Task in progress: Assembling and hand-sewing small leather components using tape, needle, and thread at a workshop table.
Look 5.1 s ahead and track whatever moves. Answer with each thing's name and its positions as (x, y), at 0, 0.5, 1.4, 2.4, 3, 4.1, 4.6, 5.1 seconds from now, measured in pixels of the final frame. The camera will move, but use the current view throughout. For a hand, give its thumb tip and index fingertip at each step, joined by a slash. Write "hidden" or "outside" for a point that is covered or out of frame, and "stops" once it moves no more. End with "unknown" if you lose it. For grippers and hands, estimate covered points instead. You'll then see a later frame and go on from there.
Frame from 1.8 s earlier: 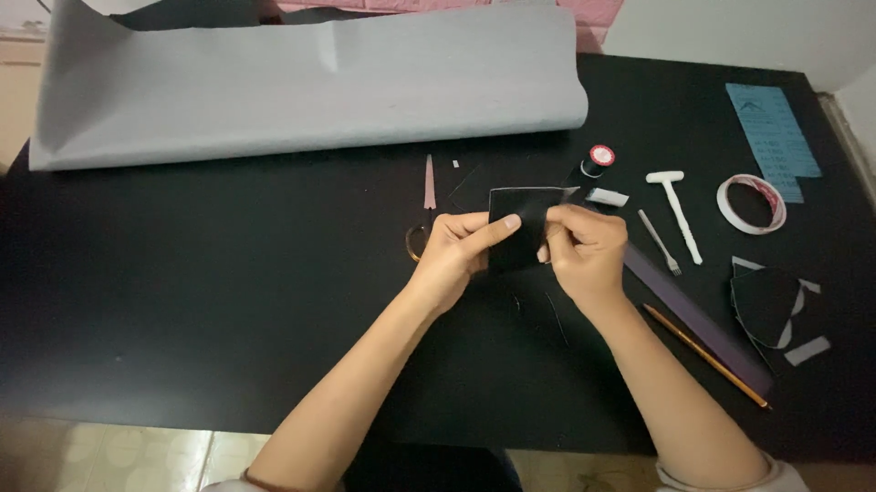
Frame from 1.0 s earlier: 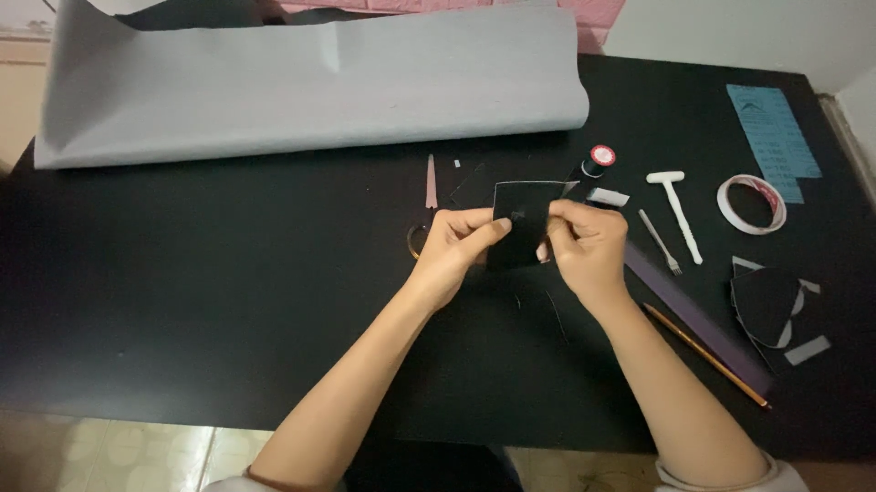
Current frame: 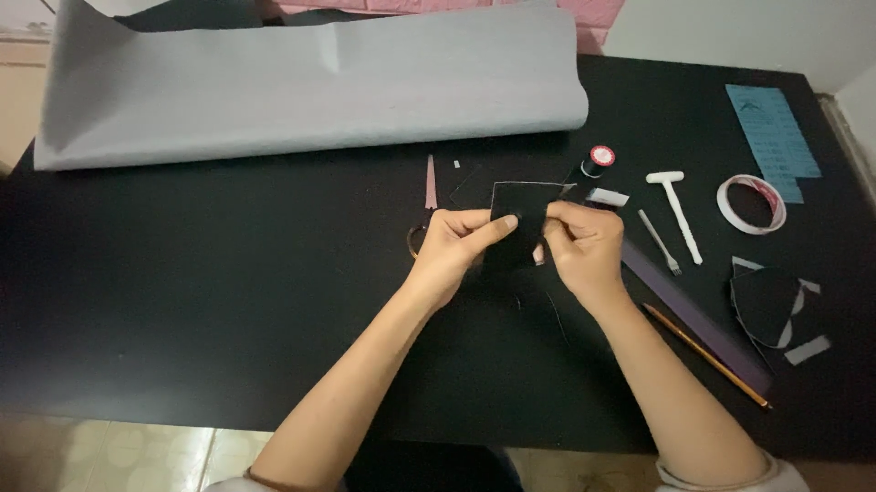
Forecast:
small black leather piece with grey edge: (521, 224) (521, 226) (526, 225) (504, 208) (505, 212) (531, 262) (486, 220) (463, 206)
left hand: (509, 224)/(517, 221) (508, 224)/(518, 222) (510, 222)/(514, 242) (494, 206)/(501, 201) (495, 210)/(501, 207) (532, 251)/(536, 234) (481, 212)/(480, 206) (456, 195)/(456, 191)
right hand: (541, 216)/(530, 226) (544, 218)/(533, 225) (535, 211)/(528, 229) (533, 208)/(529, 207) (537, 202)/(535, 197) (601, 164)/(597, 174) (650, 146)/(641, 157) (816, 154)/(814, 163)

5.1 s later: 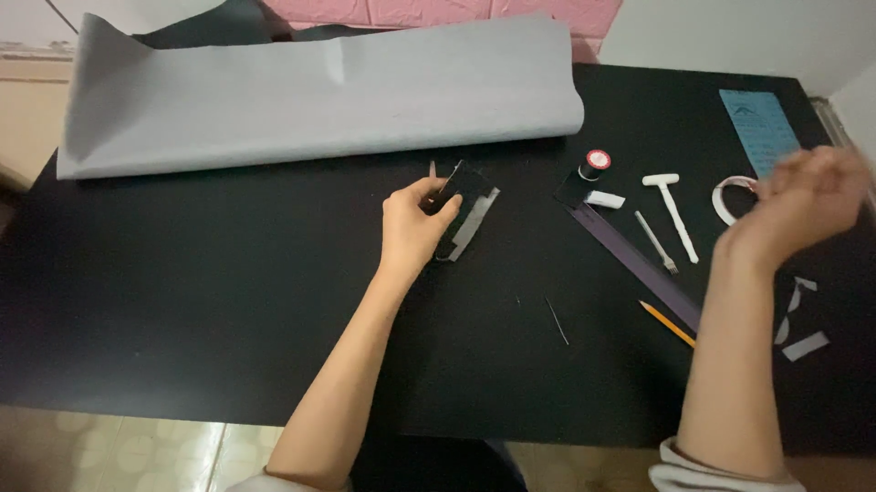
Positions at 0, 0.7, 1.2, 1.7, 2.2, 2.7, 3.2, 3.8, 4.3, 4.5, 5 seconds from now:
small black leather piece with grey edge: (464, 209) (499, 211) (462, 198) (448, 195) (490, 244) (484, 295) (518, 160) (484, 163) (500, 169) (506, 173) (511, 176)
left hand: (458, 198)/(458, 195) (495, 211)/(485, 184) (455, 187)/(442, 169) (438, 184)/(428, 169) (486, 226)/(489, 213) (505, 282)/(512, 231) (473, 191)/(484, 187) (486, 200)/(484, 198) (507, 208)/(505, 208) (510, 213)/(510, 210) (512, 219)/(512, 213)
right hand: (805, 154)/(803, 163) (508, 223)/(509, 219) (570, 197)/(558, 211) (635, 181)/(624, 205) (719, 139)/(713, 133) (526, 266)/(517, 274) (542, 199)/(534, 225) (595, 196)/(565, 181) (555, 213)/(553, 203) (539, 222)/(532, 216) (547, 223)/(529, 217)

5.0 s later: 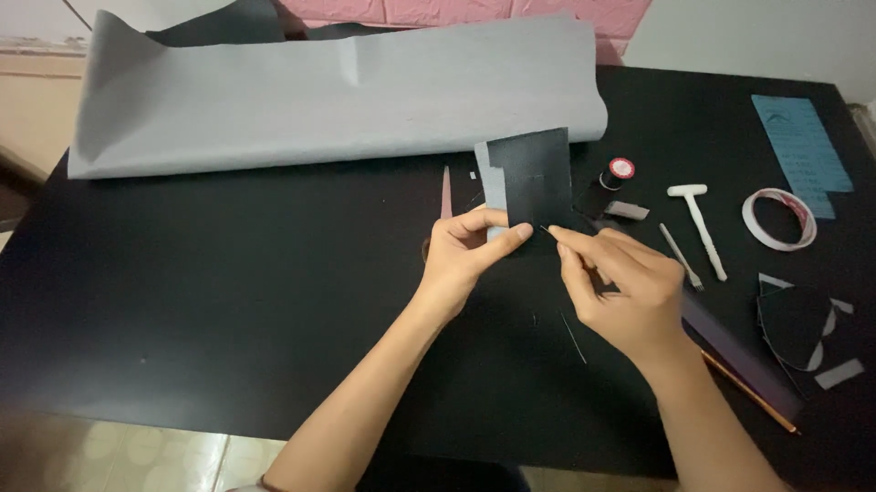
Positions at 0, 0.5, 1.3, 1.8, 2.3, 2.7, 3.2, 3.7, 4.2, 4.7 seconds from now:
small black leather piece with grey edge: (530, 187) (536, 195) (512, 232) (515, 234) (517, 234) (521, 234) (523, 230) (516, 221) (502, 222) (505, 224)
threaded sewing needle: (546, 228) (547, 231) (541, 251) (541, 256) (544, 257) (543, 253) (546, 249) (550, 244) (544, 237) (542, 240)
left hand: (529, 233)/(529, 226) (516, 233)/(525, 229) (527, 262)/(528, 247) (521, 268)/(524, 253) (526, 266)/(529, 253) (528, 265)/(526, 256) (534, 267)/(530, 251) (522, 256)/(519, 241) stops
right hand: (568, 239)/(549, 233) (567, 241)/(551, 238) (560, 242)/(551, 253) (565, 245)/(547, 255) (566, 249)/(548, 259) (561, 242)/(546, 254) (555, 241)/(542, 254) (560, 241)/(556, 239) (557, 226)/(555, 240) (548, 227)/(550, 241)

